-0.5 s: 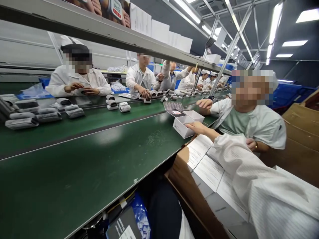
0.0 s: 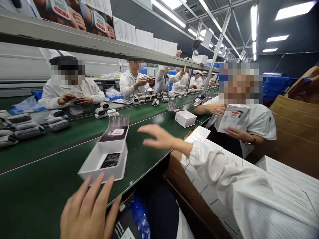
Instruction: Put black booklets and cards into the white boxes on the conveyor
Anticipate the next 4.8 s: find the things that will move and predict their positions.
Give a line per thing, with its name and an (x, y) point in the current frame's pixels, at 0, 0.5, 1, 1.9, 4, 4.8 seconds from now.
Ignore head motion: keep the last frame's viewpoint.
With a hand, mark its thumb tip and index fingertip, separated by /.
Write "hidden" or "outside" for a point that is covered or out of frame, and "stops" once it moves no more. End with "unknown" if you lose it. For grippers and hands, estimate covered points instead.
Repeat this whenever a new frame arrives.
white box with open lid: (185, 118) (151, 142) (55, 209) (71, 202) hidden hidden
white box with open lid: hidden hidden (174, 141) (174, 141) hidden outside

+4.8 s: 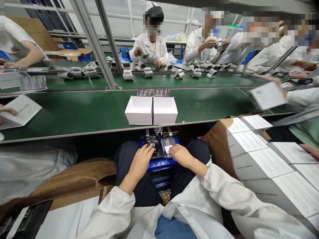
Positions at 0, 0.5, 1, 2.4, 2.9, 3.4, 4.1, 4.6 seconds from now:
white box with open lid: (165, 110) (165, 110) (165, 110) (163, 108) (109, 108) (18, 108) stops
white box with open lid: hidden (227, 99) (227, 99) (227, 99) (227, 98) (172, 105) (141, 111) (141, 111)
white box with open lid: hidden hidden hidden (243, 93) (246, 93) (195, 100) (166, 110) (166, 110)
black booklet and card: (167, 145) (154, 146) (136, 110) (136, 110) hidden hidden hidden hidden
black booklet and card: hidden hidden (163, 147) (163, 98) hidden hidden hidden hidden
black booklet and card: hidden hidden hidden (168, 145) (168, 145) (168, 145) (168, 145) (158, 146)
left hand: (147, 155)/(155, 149) (147, 147)/(151, 142) (145, 155)/(151, 146) (166, 104)/(162, 97) unknown
right hand: (171, 154)/(170, 154) (160, 145)/(154, 144) (155, 138)/(158, 138) (166, 103)/(162, 102) (243, 97)/(240, 89) (177, 113)/(181, 113) (172, 155)/(170, 155) (161, 149)/(154, 145)

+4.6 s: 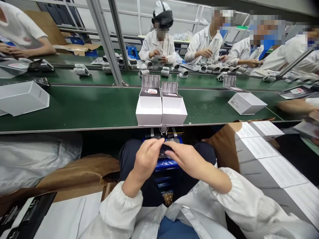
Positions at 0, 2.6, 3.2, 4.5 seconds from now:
white box with open lid: (246, 103) (180, 102) (144, 107) (143, 111)
white box with open lid: hidden (198, 103) (168, 109) (169, 112)
white box with open lid: hidden (219, 99) (194, 110) (193, 113)
black booklet and card: hidden (174, 145) (174, 145) (165, 152)
left hand: (156, 148)/(163, 140) (179, 110)/(178, 99) (163, 121)/(162, 117) (157, 155)/(163, 149)
right hand: (169, 149)/(162, 145) (208, 103)/(207, 96) (174, 120)/(175, 116) (171, 151)/(167, 154)

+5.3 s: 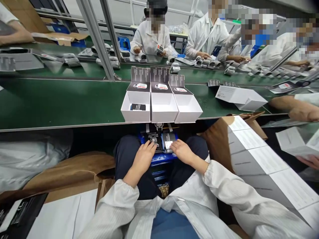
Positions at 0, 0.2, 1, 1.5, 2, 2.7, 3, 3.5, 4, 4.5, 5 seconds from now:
white box with open lid: (229, 94) (229, 94) (229, 94) (229, 94) (229, 94) (229, 94) (229, 94) (229, 94) (201, 90) (159, 87) (124, 103)
white box with open lid: (251, 100) (251, 100) (251, 100) (251, 100) (251, 100) (251, 100) (251, 100) (251, 100) (223, 96) (181, 94) (154, 106)
white box with open lid: hidden hidden (256, 99) (256, 99) (256, 99) (256, 99) (256, 99) (256, 99) (243, 95) (195, 98) (176, 105)
white box with open lid: hidden hidden hidden hidden hidden hidden hidden (273, 88) (262, 93) (218, 92) (200, 101)
black booklet and card: (169, 141) (168, 141) (163, 144) (161, 101) (162, 108) (162, 108) (161, 108) hidden hidden hidden hidden
black booklet and card: hidden hidden hidden (168, 143) (169, 141) (187, 101) (181, 109) hidden hidden hidden hidden
left hand: (149, 152)/(156, 146) (148, 153)/(155, 148) (155, 153)/(159, 147) (153, 140)/(152, 131) (147, 151)/(155, 147) (155, 114)/(153, 102) (150, 120)/(149, 110) unknown
right hand: (173, 149)/(171, 149) (171, 147)/(173, 148) (171, 140)/(165, 137) (171, 106)/(165, 103) (172, 149)/(171, 150) (194, 107)/(190, 105) (193, 106)/(189, 103) (117, 112)/(110, 92) (251, 94)/(249, 89) (198, 106)/(198, 104) (180, 114)/(182, 106)

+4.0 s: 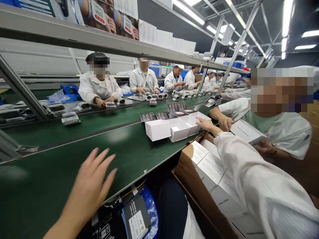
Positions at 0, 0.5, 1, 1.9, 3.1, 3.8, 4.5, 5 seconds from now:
white box with open lid: (158, 129) (86, 166) outside outside stops
white box with open lid: (178, 129) (125, 159) (80, 203) stops
white box with open lid: (192, 123) (150, 147) (124, 176) stops
white box with open lid: (203, 119) (168, 136) (151, 159) stops
black booklet and card: (137, 218) (137, 218) (137, 218) (135, 232) outside stops
black booklet and card: hidden hidden hidden hidden (134, 231) (86, 201) stops
black booklet and card: hidden hidden hidden hidden hidden outside outside (119, 181)
left hand: (126, 160)/(127, 146) (118, 176)/(113, 168) (67, 227)/(63, 213) outside outside outside outside outside
right hand: (197, 120)/(194, 116) (157, 153)/(158, 148) (137, 179)/(137, 164) outside (140, 237)/(143, 236) outside/(116, 236) outside (128, 192)/(125, 187)

